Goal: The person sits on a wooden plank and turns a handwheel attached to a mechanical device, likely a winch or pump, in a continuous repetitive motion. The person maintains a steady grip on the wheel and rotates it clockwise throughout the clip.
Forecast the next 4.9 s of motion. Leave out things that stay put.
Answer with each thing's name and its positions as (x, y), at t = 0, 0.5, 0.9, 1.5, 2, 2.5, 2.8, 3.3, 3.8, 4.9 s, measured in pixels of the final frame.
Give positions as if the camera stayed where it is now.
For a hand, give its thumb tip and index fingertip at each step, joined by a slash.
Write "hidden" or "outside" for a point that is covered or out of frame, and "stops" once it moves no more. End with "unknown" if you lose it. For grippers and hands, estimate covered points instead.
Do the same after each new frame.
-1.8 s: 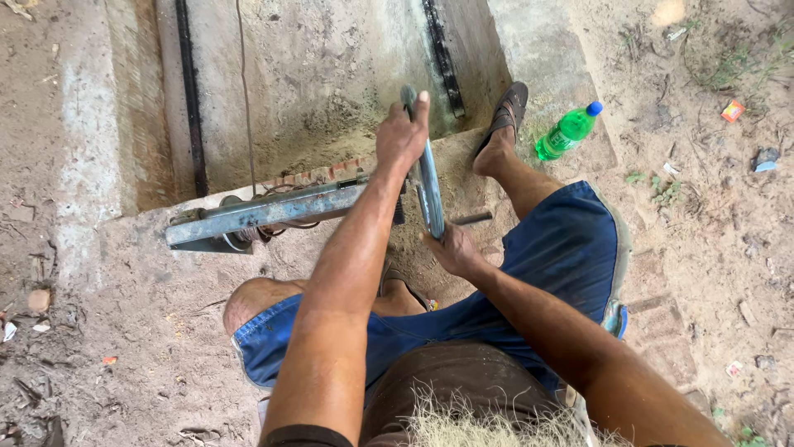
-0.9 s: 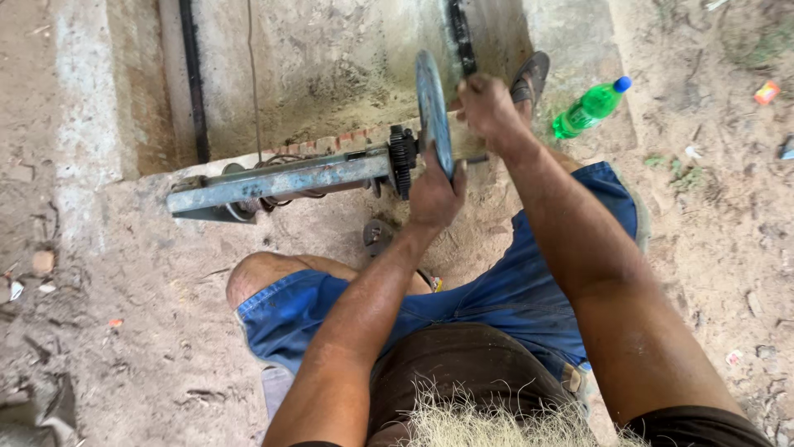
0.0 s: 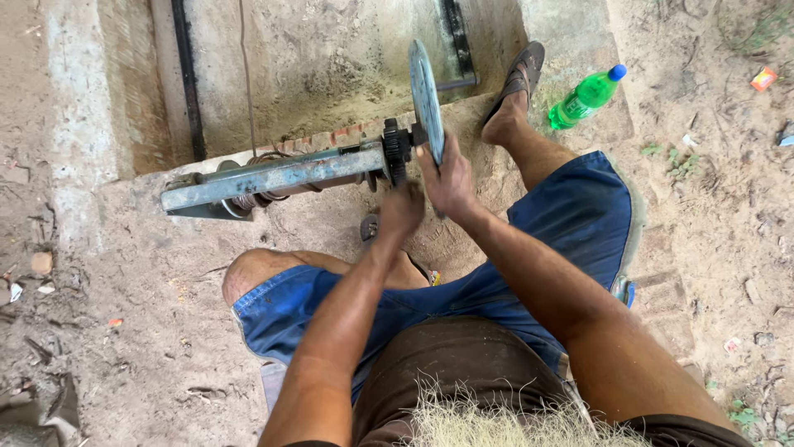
left hand: (417, 190)/(418, 185) (424, 60)/(401, 67) (436, 91)/(422, 95) (448, 164)/(422, 140) (450, 197)/(433, 175) (438, 217)/(434, 190) (436, 220)/(434, 194) (435, 221)/(432, 204) (430, 217)/(429, 204) (432, 59)/(412, 70)
right hand: (425, 146)/(437, 130) (423, 204)/(436, 202) (437, 217)/(442, 211) (435, 78)/(448, 51) (448, 119)/(459, 79) (452, 140)/(461, 115) (457, 156)/(462, 130) (464, 162)/(464, 137) (463, 165)/(465, 138) (461, 184)/(467, 150)

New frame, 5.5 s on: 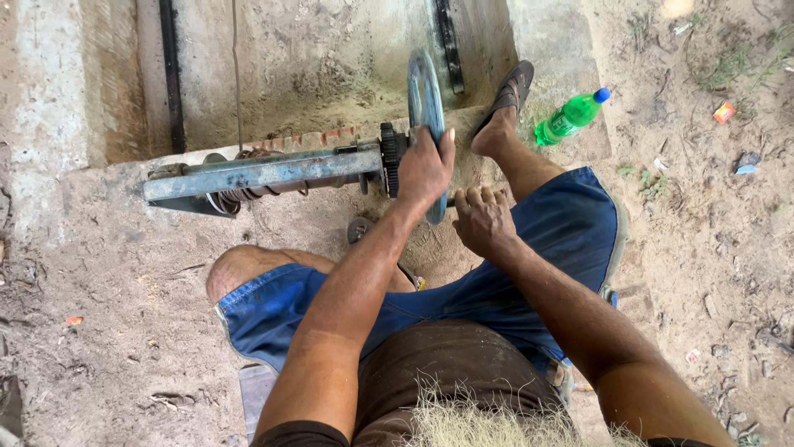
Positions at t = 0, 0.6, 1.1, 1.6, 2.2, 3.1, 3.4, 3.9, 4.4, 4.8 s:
left hand: (450, 134)/(435, 141) (452, 198)/(439, 191) (453, 214)/(443, 195) (453, 215)/(444, 194) (453, 215)/(444, 193) (438, 229)/(434, 208) (416, 230)/(419, 216) (391, 157)/(397, 151) (420, 70)/(408, 69) (419, 73)/(408, 77)
right hand: (455, 225)/(461, 191) (452, 229)/(454, 207) (454, 224)/(449, 197) (456, 221)/(456, 202) (458, 209)/(456, 197) (419, 73)/(435, 80) (413, 102)/(430, 88) (427, 169)/(432, 160) (423, 201)/(427, 182) (420, 206)/(425, 192)

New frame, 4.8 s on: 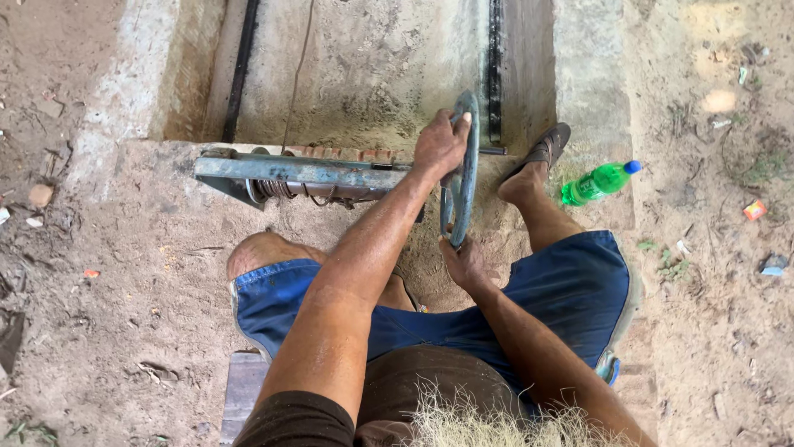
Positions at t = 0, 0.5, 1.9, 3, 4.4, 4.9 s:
left hand: (465, 120)/(454, 122) (473, 107)/(454, 117) (478, 157)/(458, 146) (469, 227)/(451, 193) (453, 180)/(453, 176) (473, 117)/(459, 115)
right hand: (443, 240)/(450, 228) (439, 245)/(444, 237) (477, 220)/(475, 210) (455, 129)/(465, 123) (466, 195)/(479, 176) (454, 213)/(462, 195)

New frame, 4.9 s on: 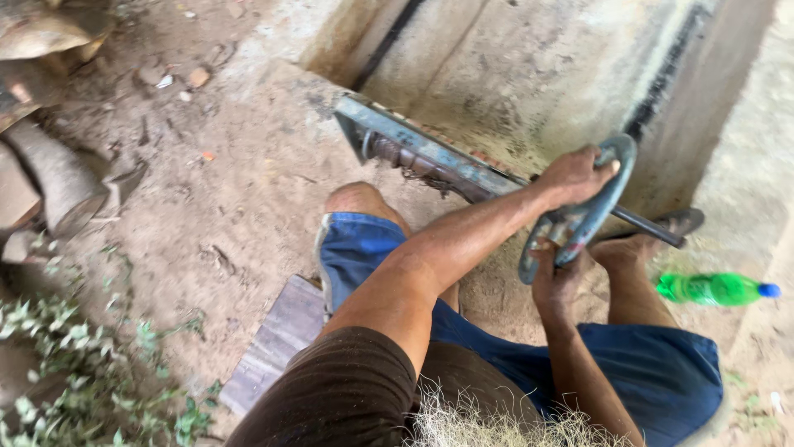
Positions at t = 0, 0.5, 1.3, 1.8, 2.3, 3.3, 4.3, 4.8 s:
blue metal handwheel with crank handle: (579, 210) (574, 208) (564, 212) (562, 205) (564, 199) (561, 203) (568, 199) (557, 206)
left hand: (613, 166)/(595, 159) (629, 155)/(603, 142) (613, 166)/(590, 150) (609, 179)/(585, 159) (593, 209)/(578, 176) (521, 281)/(531, 261) (544, 183)/(544, 183) (603, 140)/(582, 148)
right hand: (548, 249)/(563, 235) (527, 254)/(536, 242) (504, 273)/(513, 264) (510, 282)/(523, 283) (585, 245)/(583, 248) (578, 179)/(597, 166) (526, 243)/(528, 241) (504, 263)/(503, 261)

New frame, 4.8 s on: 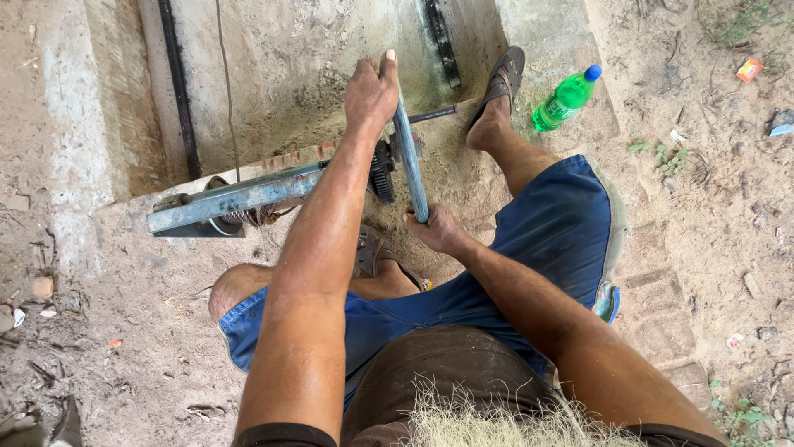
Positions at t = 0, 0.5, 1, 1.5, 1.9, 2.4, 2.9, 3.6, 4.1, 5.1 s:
blue metal handwheel with crank handle: (407, 140) (408, 142) (407, 135) (401, 131) (400, 128) (400, 127) (403, 128) (408, 128) (407, 133) (398, 124)
left hand: (390, 59)/(384, 76) (406, 87)/(400, 101) (411, 91)/(401, 104) (417, 125)/(402, 116) (424, 159)/(396, 135) (427, 181)/(401, 155) (387, 180)/(374, 165) (406, 69)/(383, 72) (412, 85)/(384, 79) (428, 137)/(394, 113)
right hand: (408, 220)/(408, 217) (410, 228)/(413, 216) (444, 195)/(437, 192) (419, 90)/(418, 99) (382, 92)/(392, 95) (392, 117)/(406, 108) (401, 150)/(411, 136) (409, 198)/(415, 175) (407, 216)/(404, 187) (437, 121)/(431, 125)

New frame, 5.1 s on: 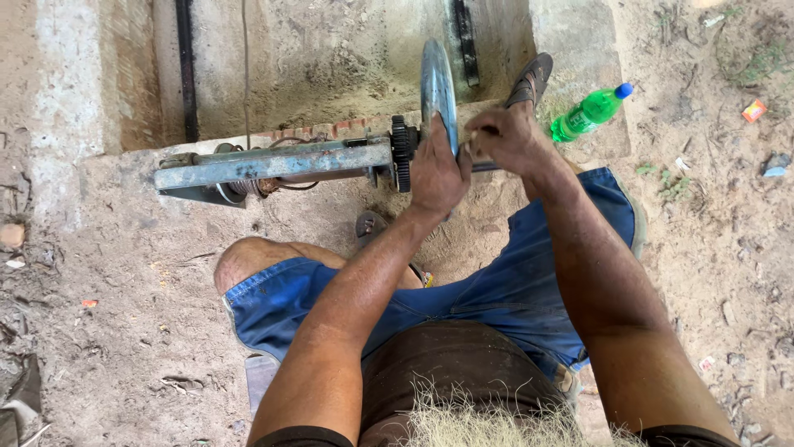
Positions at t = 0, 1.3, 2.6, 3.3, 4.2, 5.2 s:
blue metal handwheel with crank handle: (438, 127) (439, 127) (440, 128) (444, 139) (416, 131) (410, 134)
left hand: (467, 144)/(435, 115) (450, 213)/(444, 193) (450, 66)/(427, 79) (470, 95)/(452, 96) (442, 156)/(417, 127) (452, 191)/(430, 156)
right hand: (480, 129)/(471, 132) (440, 124)/(448, 109) (430, 213)/(440, 216) (459, 196)/(454, 187) (414, 60)/(425, 59) (421, 95)/(421, 80)

